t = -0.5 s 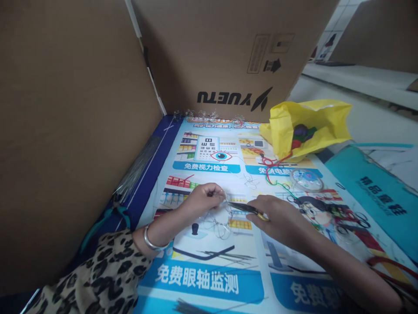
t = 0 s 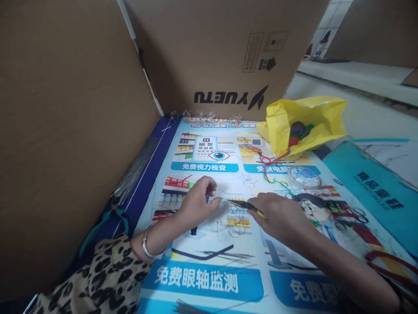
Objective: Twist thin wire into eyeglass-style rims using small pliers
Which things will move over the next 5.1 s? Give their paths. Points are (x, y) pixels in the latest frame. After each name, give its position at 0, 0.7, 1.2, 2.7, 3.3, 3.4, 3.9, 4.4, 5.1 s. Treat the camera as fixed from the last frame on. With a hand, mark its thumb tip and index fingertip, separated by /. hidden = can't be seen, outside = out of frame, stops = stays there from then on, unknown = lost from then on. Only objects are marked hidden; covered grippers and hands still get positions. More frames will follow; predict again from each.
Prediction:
yellow-handled needle-nose pliers: (251, 208) (251, 208) (249, 209) (244, 208) (242, 209) (242, 207) (246, 207) (245, 208) (247, 199)
looped thin silver wire frame: (229, 218) (228, 218) (225, 218) (225, 223) (229, 224) (228, 222) (228, 222) (225, 224) (219, 209)
left hand: (218, 199)/(216, 190) (216, 199)/(223, 202) (215, 207)/(223, 209) (219, 215)/(223, 215) (221, 213)/(222, 214) (219, 210)/(223, 211) (217, 208)/(223, 208) (219, 211)/(223, 213) (215, 195)/(215, 193)
right hand: (253, 209)/(253, 210) (253, 208)/(252, 208) (253, 208)/(249, 208) (254, 204)/(252, 210) (255, 209)/(250, 212) (253, 207)/(250, 210) (256, 206)/(253, 206) (253, 207)/(251, 208) (244, 203)/(244, 195)

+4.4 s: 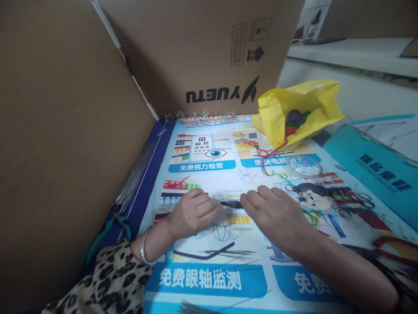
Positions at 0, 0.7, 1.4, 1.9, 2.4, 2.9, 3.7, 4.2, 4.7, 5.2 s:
yellow-handled needle-nose pliers: (239, 205) (244, 195) (240, 196) (237, 196) stops
looped thin silver wire frame: (223, 222) (217, 207) (215, 205) (213, 209) (211, 212) (214, 209) (216, 209) (216, 214) (212, 211) (212, 212)
left hand: (216, 210)/(220, 211) (212, 194)/(212, 192) (207, 185)/(208, 193) (205, 184)/(206, 192) (208, 187)/(207, 195) (212, 193)/(207, 192) (210, 212)/(213, 193) (215, 224)/(215, 196) (198, 208)/(204, 194) (209, 222)/(203, 195)
right hand: (250, 203)/(248, 204) (242, 200)/(243, 190) (232, 189)/(223, 188) (220, 196)/(211, 198) (217, 210)/(217, 202) (221, 203)/(226, 193) (230, 211)/(215, 196) (226, 217)/(215, 198) (238, 198)/(230, 183) (222, 213)/(211, 195)

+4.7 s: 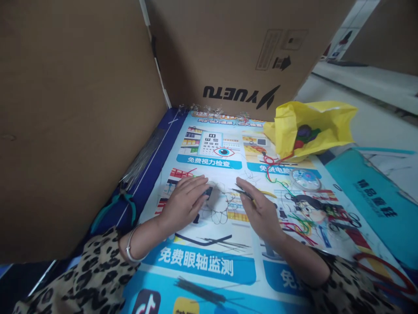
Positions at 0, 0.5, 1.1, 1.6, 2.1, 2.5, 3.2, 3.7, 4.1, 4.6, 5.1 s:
left hand: (205, 198)/(212, 187) (211, 213)/(209, 188) (209, 218)/(206, 185) (209, 216)/(207, 184) (209, 216)/(208, 185) (210, 217)/(208, 185) (208, 224)/(223, 216) (205, 233)/(220, 218) (207, 233)/(221, 218) (200, 229)/(219, 217) (213, 223)/(213, 211)
right hand: (243, 197)/(238, 181) (224, 208)/(217, 189) (224, 212)/(218, 190) (245, 201)/(232, 199) (237, 202)/(231, 202) (232, 208)/(231, 201) stops

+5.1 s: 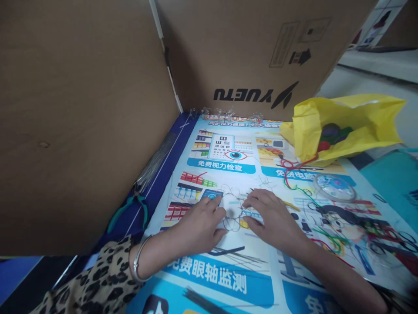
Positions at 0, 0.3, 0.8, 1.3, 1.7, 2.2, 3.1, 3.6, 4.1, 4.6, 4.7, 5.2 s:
left hand: (223, 232)/(224, 218) (225, 229)/(224, 212) (227, 210)/(226, 189) (226, 208)/(228, 188) (223, 205)/(230, 189) (223, 204)/(228, 187) (226, 222)/(228, 191) (225, 223)/(230, 194) (223, 221)/(227, 196) (223, 221)/(226, 197) (223, 221)/(226, 197) (230, 226)/(235, 208)
right hand: (248, 216)/(245, 208) (248, 216)/(245, 208) (247, 215)/(240, 193) (245, 217)/(238, 195) (244, 216)/(241, 198) (244, 217)/(240, 198) (239, 219)/(231, 194) (243, 221)/(236, 202) (251, 221)/(248, 221) (251, 221)/(252, 226) stops

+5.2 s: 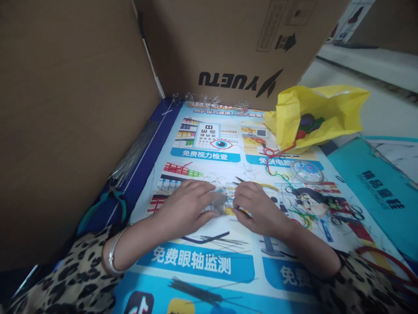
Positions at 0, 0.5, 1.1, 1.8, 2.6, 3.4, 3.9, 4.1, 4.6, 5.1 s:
left hand: (216, 214)/(221, 196) (215, 218)/(224, 215) (214, 218)/(224, 216) (220, 219)/(228, 209) (218, 216)/(222, 209) (220, 216)/(224, 211) (219, 214)/(224, 210) (219, 214)/(224, 210) (224, 212)/(224, 203) (219, 206)/(223, 202)
right hand: (235, 208)/(237, 211) (235, 209)/(234, 210) (239, 210)/(239, 212) (241, 206)/(236, 203) (239, 208)/(238, 210) (232, 207)/(234, 205) (235, 214)/(231, 210) stops

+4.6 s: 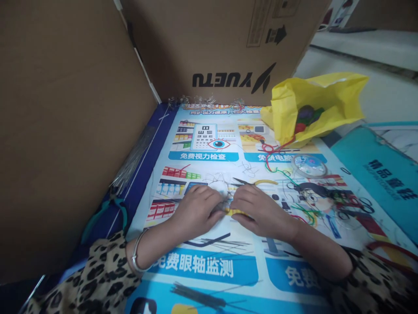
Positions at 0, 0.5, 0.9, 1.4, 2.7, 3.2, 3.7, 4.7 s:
left hand: (223, 213)/(223, 204) (218, 207)/(222, 203) (221, 202)/(223, 202) (219, 202)/(222, 203) (224, 200)/(225, 199) (223, 201)/(220, 205) (219, 197)/(219, 202) (221, 202)/(220, 203)

